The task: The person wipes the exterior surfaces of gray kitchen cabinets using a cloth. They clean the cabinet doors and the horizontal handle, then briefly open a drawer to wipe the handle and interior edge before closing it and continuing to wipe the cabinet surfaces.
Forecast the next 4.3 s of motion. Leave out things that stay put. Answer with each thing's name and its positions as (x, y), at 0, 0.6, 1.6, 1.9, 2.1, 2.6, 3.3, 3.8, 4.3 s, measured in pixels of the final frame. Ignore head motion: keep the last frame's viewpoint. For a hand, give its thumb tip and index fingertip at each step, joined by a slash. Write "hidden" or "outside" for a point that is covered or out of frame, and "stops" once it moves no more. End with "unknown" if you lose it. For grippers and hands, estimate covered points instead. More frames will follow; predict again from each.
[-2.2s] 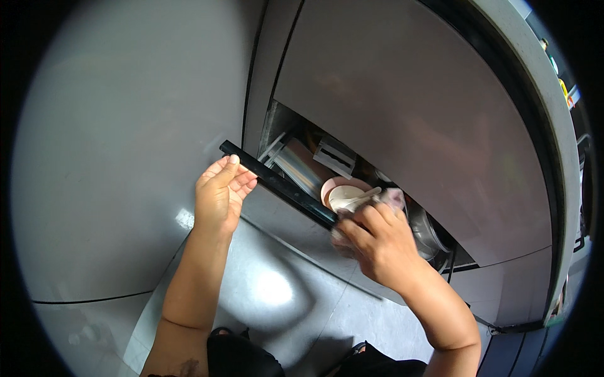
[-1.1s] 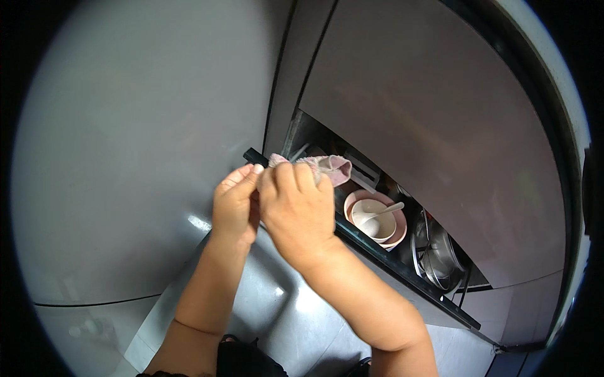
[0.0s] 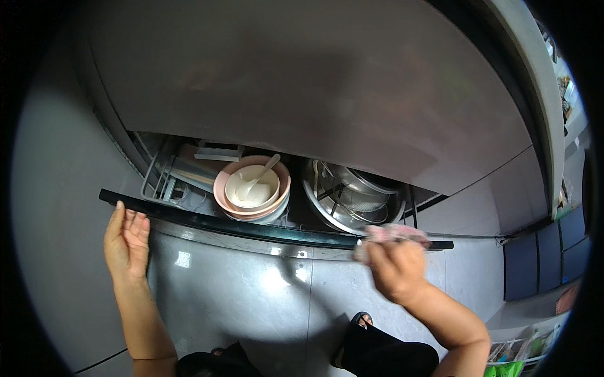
pink and gray cloth: (392, 238) (428, 243) (390, 232) (452, 242) (433, 240) (394, 255) (416, 245) (422, 247) (344, 246)
gray drawer with black handle: (269, 239) (279, 239) (310, 240) (313, 242) (311, 243) (309, 240) (314, 229) (318, 230) (282, 233)
left hand: (118, 203)/(123, 203) (212, 218)/(221, 227) (201, 215)/(203, 227) (195, 217)/(199, 229) (194, 218)/(197, 230) (200, 216)/(203, 227) (202, 202)/(207, 211) (203, 203)/(208, 215) (217, 199)/(221, 207)
right hand: (369, 259)/(369, 244) (408, 257)/(412, 243) (377, 256)/(375, 240) (438, 251)/(441, 244) (417, 257)/(419, 252) (393, 271)/(392, 254) (418, 248)/(427, 230) (429, 248)/(435, 236) (355, 254)/(355, 234)

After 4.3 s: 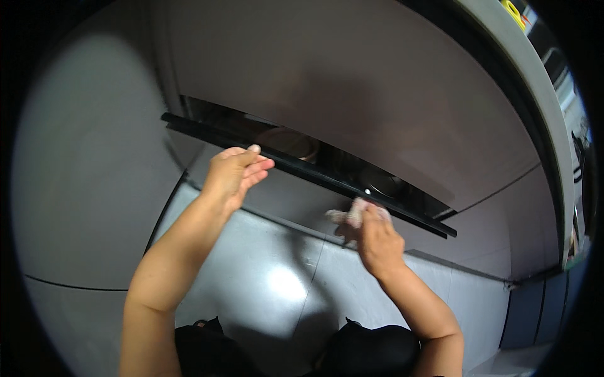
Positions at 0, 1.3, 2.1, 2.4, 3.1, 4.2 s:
pink and gray cloth: (354, 217) (379, 216) (210, 145) (195, 130) (191, 131) (194, 148)
gray drawer with black handle: (302, 188) (281, 178) (271, 170) (268, 165) stops
left hand: (256, 145)/(257, 154) (169, 132)/(179, 126) (198, 142)/(190, 122) (200, 140)/(201, 128) (195, 139)/(195, 124) (190, 138)/(191, 124)
right hand: (363, 228)/(365, 207) (376, 231)/(381, 221) (210, 158)/(206, 135) (184, 148)/(179, 121) (181, 143)/(190, 132) (216, 162)/(200, 132)

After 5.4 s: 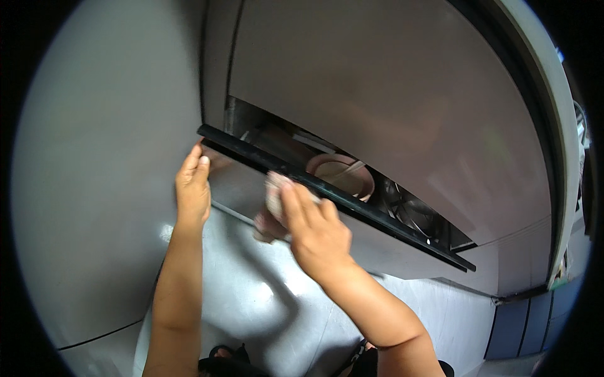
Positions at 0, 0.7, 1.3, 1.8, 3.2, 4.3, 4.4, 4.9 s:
pink and gray cloth: (276, 205) (398, 249) (430, 254) (396, 251) (422, 254) (393, 232) (380, 221) (387, 228)
gray drawer with black handle: (335, 212) (364, 219) (377, 220) (386, 224) hidden (378, 228) stops
left hand: (204, 158)/(205, 139) (328, 207)/(339, 187) (355, 202)/(374, 195) (357, 200)/(373, 194) unknown
right hand: (295, 219)/(289, 182) (398, 254)/(404, 238) (421, 260)/(429, 242) (408, 259)/(410, 236) (436, 242)/(442, 239) (395, 227)/(404, 224) (385, 222)/(394, 217) (391, 229)/(401, 221)

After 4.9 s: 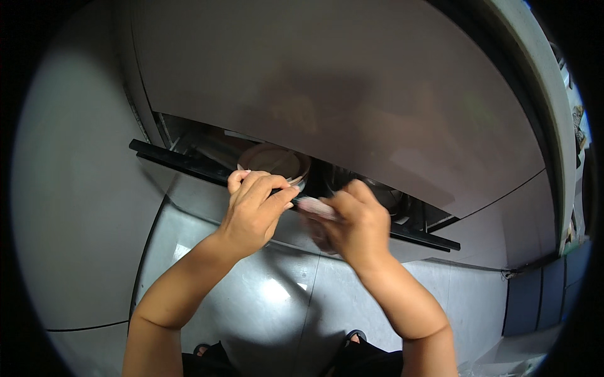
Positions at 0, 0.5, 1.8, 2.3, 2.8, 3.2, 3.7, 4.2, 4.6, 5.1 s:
pink and gray cloth: (317, 217) (364, 240) (382, 241) (233, 199) (248, 206) (385, 247) (368, 239) (435, 261) (385, 254) (382, 242)
gray drawer with black handle: (293, 220) (292, 210) (289, 207) (291, 208) (294, 209) (296, 210) (304, 211) (304, 213) (292, 187) (292, 187)
left hand: (284, 202)/(292, 191) (247, 187)/(250, 171) (238, 181)/(244, 169) (228, 178)/(232, 176) (233, 179)/(239, 166) (251, 188)/(257, 172) (320, 206)/(331, 193) (320, 204)/(328, 191) (286, 228)/(287, 208) (282, 220)/(284, 199)
right hand: (325, 217)/(333, 206) (368, 229)/(379, 219) (391, 232)/(395, 215) (242, 179)/(243, 163) (284, 199)/(280, 180) (410, 237)/(409, 222) (420, 239)/(419, 224) (450, 261)/(456, 254) (424, 246)/(430, 243) (411, 227)/(416, 227)

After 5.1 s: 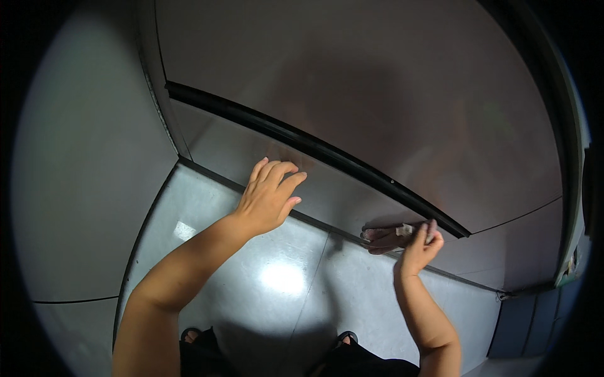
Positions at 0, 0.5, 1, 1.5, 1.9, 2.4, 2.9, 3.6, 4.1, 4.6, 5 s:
pink and gray cloth: (392, 238) (321, 174) (312, 160) (329, 200) (248, 127) (268, 166) (262, 188) (194, 113) (198, 146) (191, 124) (169, 132)
left hand: (296, 199)/(302, 178) (238, 195)/(240, 179) (226, 190)/(225, 164) (216, 198)/(211, 172) (213, 182)/(209, 153) (213, 190)/(214, 167) (198, 192)/(194, 169) (186, 191)/(176, 166) (174, 196)/(161, 170) (169, 194)/(157, 168) (164, 195)/(151, 173)
right hand: (423, 227)/(427, 228) (302, 194)/(284, 172) (305, 185)/(291, 169) (333, 220)/(322, 208) (255, 163)/(237, 143) (270, 192)/(256, 177) (268, 204)/(258, 195) (193, 147)/(188, 132) (199, 170)/(194, 157) (186, 151)/(183, 136) (171, 157)/(162, 145)

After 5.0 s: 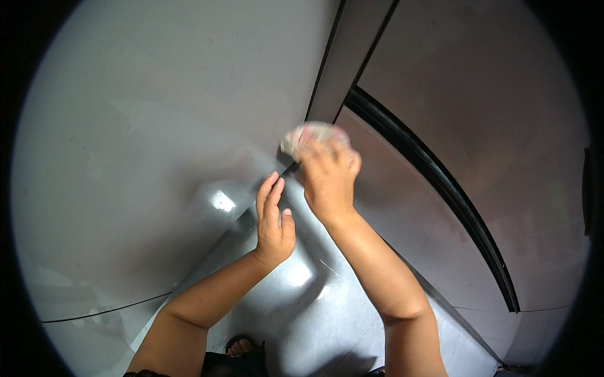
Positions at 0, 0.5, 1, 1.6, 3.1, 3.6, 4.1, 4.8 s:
pink and gray cloth: (314, 139) (326, 177) (315, 163) (342, 107) (428, 269) (411, 249) (367, 173) (442, 242)
left hand: (286, 210)/(280, 180) (274, 210)/(266, 176) (285, 214)/(279, 183) (292, 210)/(289, 180) (322, 227)/(329, 201) (329, 230)/(338, 204) (338, 228)/(347, 198) (340, 235)/(350, 206)
right hand: (308, 168)/(302, 150) (321, 201)/(321, 191) (304, 187)/(306, 174) (323, 146)/(320, 126) (419, 283)/(416, 270) (412, 268)/(405, 254) (372, 208)/(365, 186) (433, 265)/(434, 254)

